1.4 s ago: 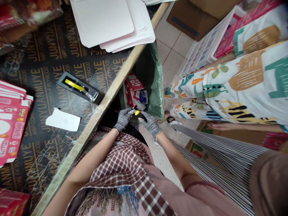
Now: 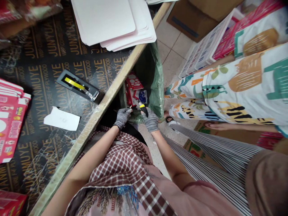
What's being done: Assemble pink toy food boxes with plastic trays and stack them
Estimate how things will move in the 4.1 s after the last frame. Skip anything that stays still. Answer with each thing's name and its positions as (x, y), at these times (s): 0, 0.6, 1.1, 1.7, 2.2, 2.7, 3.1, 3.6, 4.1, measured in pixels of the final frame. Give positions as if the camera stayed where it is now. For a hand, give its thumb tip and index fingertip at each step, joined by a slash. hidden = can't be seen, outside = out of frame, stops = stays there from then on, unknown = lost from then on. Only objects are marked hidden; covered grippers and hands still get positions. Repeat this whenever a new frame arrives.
black and yellow utility knife: (144, 109) (139, 114) stops
right hand: (142, 111)/(144, 108) (138, 117)/(138, 111) (137, 118)/(138, 111) (138, 115)/(141, 110) (138, 117)/(137, 111) (137, 118)/(137, 112) (136, 117)/(138, 110) (139, 115)/(139, 108) (137, 116)/(136, 111)

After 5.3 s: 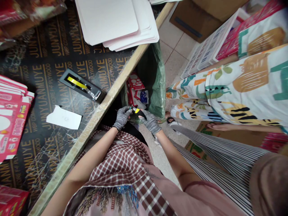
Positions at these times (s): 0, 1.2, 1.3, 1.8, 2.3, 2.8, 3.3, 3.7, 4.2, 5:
black and yellow utility knife: (140, 112) (146, 109) (148, 108) (140, 112) (139, 113) (143, 110) (140, 113) stops
right hand: (139, 116)/(138, 110) (144, 111)/(147, 107) (145, 111)/(146, 107) (140, 116)/(138, 111) (138, 116)/(138, 109) (142, 113)/(143, 106) (140, 116)/(139, 108) (140, 116)/(138, 109) (138, 117)/(138, 109) (137, 117)/(139, 110)

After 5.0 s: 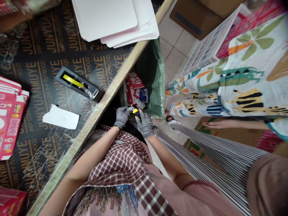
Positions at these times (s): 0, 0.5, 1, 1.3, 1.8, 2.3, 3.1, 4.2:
black and yellow utility knife: (137, 113) (142, 108) (139, 112) (138, 112) (142, 108) (139, 112) (145, 108) (141, 113)
pencil: (130, 107) (129, 105) (132, 105) (131, 106) (129, 105) (131, 106) (130, 105) (123, 109)
left hand: (134, 107)/(131, 113) (133, 106)/(132, 109) (134, 107)/(133, 109) (133, 107)/(132, 110) (132, 105)/(131, 110) (134, 108)/(133, 109) (132, 107)/(132, 109) (126, 116)/(126, 110)
right hand: (136, 117)/(138, 109) (141, 112)/(142, 104) (138, 115)/(137, 107) (137, 115)/(137, 107) (141, 112)/(142, 105) (138, 115)/(137, 108) (143, 114)/(144, 105) (142, 108)/(137, 109)

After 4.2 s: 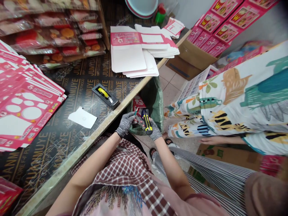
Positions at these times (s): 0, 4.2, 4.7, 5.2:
black and yellow utility knife: (147, 121) (177, 42) (171, 40) (171, 40)
white paper scrap: (83, 118) hidden hidden (154, 106)
right hand: (148, 117)/(143, 118) (163, 22)/(164, 25) (125, 48)/(121, 40) (155, 104)/(155, 104)

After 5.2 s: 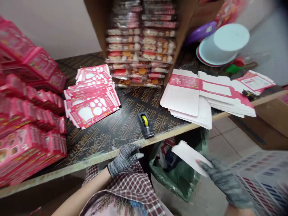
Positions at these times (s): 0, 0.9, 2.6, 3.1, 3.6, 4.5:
black tape dispenser with yellow roll: (145, 125) (144, 125) (156, 115) stops
trash bin with green liner: (176, 163) (176, 163) hidden hidden (169, 151) (131, 155)
flat pink toy food box: (91, 110) (91, 110) (91, 110) (91, 110) (91, 110) (108, 126)
left hand: (142, 154)/(142, 148) (85, 137)/(84, 128) (93, 112)/(87, 106) (100, 112)/(87, 100) (92, 117)/(87, 112) (104, 127)/(103, 115)
right hand: (196, 161)/(196, 160) (141, 130)/(155, 121) unknown

